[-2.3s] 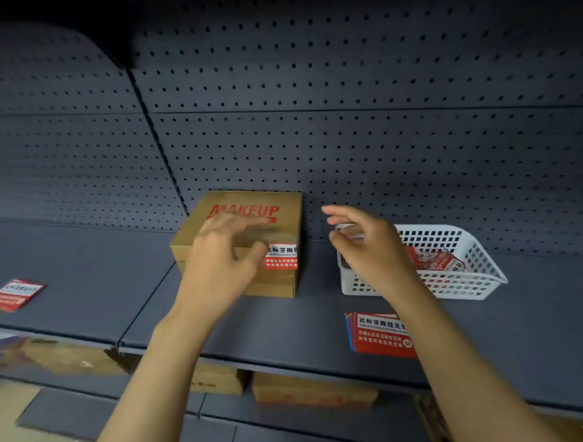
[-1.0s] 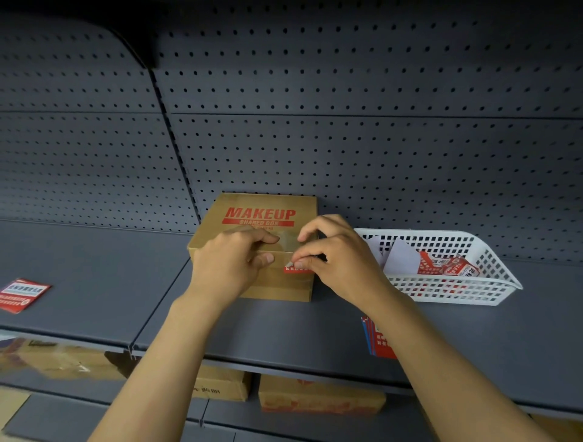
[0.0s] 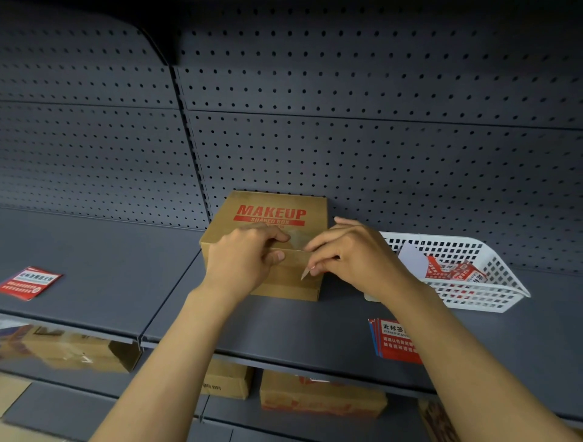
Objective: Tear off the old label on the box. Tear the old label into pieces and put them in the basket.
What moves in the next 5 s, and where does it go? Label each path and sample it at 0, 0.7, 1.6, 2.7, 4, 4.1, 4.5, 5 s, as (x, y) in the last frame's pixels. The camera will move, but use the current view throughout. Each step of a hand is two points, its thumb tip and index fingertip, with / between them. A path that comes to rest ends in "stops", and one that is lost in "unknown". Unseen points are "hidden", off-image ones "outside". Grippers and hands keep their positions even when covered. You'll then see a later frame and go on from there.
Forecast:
old red and white label: (306, 272) (319, 264) (324, 263) (327, 276) (408, 208) (436, 217) (451, 207) (452, 221)
left hand: (282, 248)/(286, 233) (298, 259)/(298, 237) (317, 246)/(317, 234) (316, 248)/(318, 235) (399, 204)/(412, 190) (409, 202)/(414, 190) (433, 204)/(439, 166) (449, 212)/(443, 182)
right hand: (310, 268)/(308, 268) (329, 273)/(317, 246) (334, 251)/(337, 249) (326, 270)/(333, 278) (490, 218)/(515, 218) (476, 222)/(488, 214) (457, 213)/(461, 200) (461, 217)/(453, 211)

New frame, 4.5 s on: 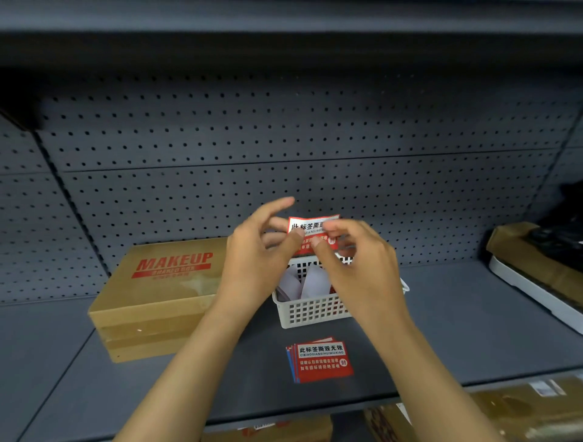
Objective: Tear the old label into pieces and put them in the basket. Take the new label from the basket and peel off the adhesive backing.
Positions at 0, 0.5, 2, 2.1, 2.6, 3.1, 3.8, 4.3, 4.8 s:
old red and white label: (312, 233) (320, 243) (321, 273) (322, 275) (312, 288) (317, 290) stops
new red and white label: (324, 361) (324, 361) (324, 361) (324, 361) (324, 361) (325, 358) (327, 314) (300, 291) (286, 263)
left hand: (299, 233)/(297, 201) (316, 236)/(308, 212) (218, 266)/(213, 266) (222, 287)/(205, 289) (289, 349)/(279, 344) (313, 368)/(299, 334) (293, 310)/(297, 311) (287, 280)/(290, 275) (277, 267)/(283, 266)
right hand: (318, 237)/(321, 225) (325, 239)/(317, 235) (321, 268)/(331, 264) (321, 269)/(327, 268) (320, 278)/(325, 292) (327, 359)/(335, 333) (334, 303)/(336, 299) (300, 268)/(302, 268) (295, 268)/(288, 257)

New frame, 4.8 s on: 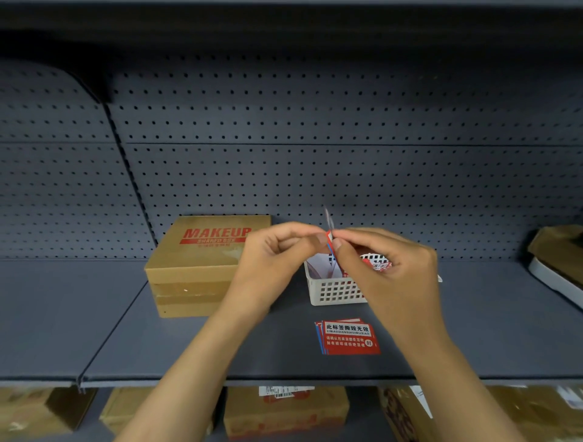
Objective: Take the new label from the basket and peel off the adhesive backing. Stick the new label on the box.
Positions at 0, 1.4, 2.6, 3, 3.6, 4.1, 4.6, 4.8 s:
new red and white label: (330, 237) (350, 237) (445, 233) (382, 222) (270, 251) (210, 291) (207, 298) (209, 297)
white backing paper: hidden (322, 240) (340, 261) (337, 263) (334, 266) stops
left hand: (324, 239)/(330, 238) (300, 234)/(302, 243) (324, 240)/(328, 256) (382, 240)/(378, 215) (250, 253)/(248, 238) (192, 285)/(192, 277) (189, 291)/(183, 288) (191, 289)/(183, 291)
right hand: (341, 241)/(335, 230) (368, 229)/(365, 230) (469, 229)/(463, 227) (397, 220)/(392, 214) (293, 249)/(302, 238) (232, 288)/(236, 293) (225, 296)/(229, 300) (228, 294)/(233, 298)

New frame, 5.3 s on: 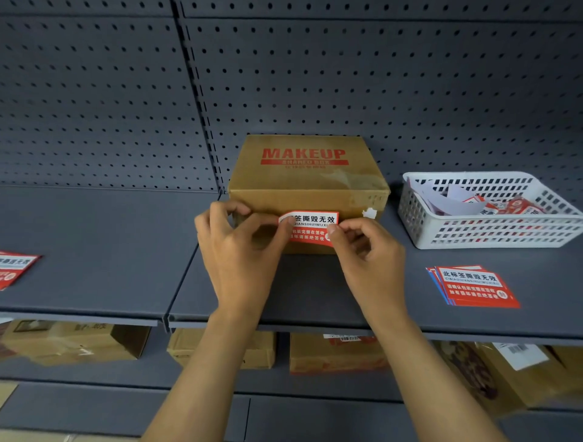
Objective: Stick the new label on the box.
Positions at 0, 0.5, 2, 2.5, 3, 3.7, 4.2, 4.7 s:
left hand: (291, 218)/(277, 220) (289, 215)/(272, 222) (284, 215)/(258, 185) (276, 212)/(257, 184) (287, 227)/(258, 184) (294, 237)/(260, 186) (283, 232)/(257, 184) (279, 233)/(257, 183)
right hand: (333, 227)/(336, 232) (330, 224)/(333, 231) (314, 217)/(340, 251) (328, 222)/(357, 255) (303, 227)/(333, 258) (301, 237)/(332, 264) (314, 238)/(348, 263) (323, 239)/(355, 266)

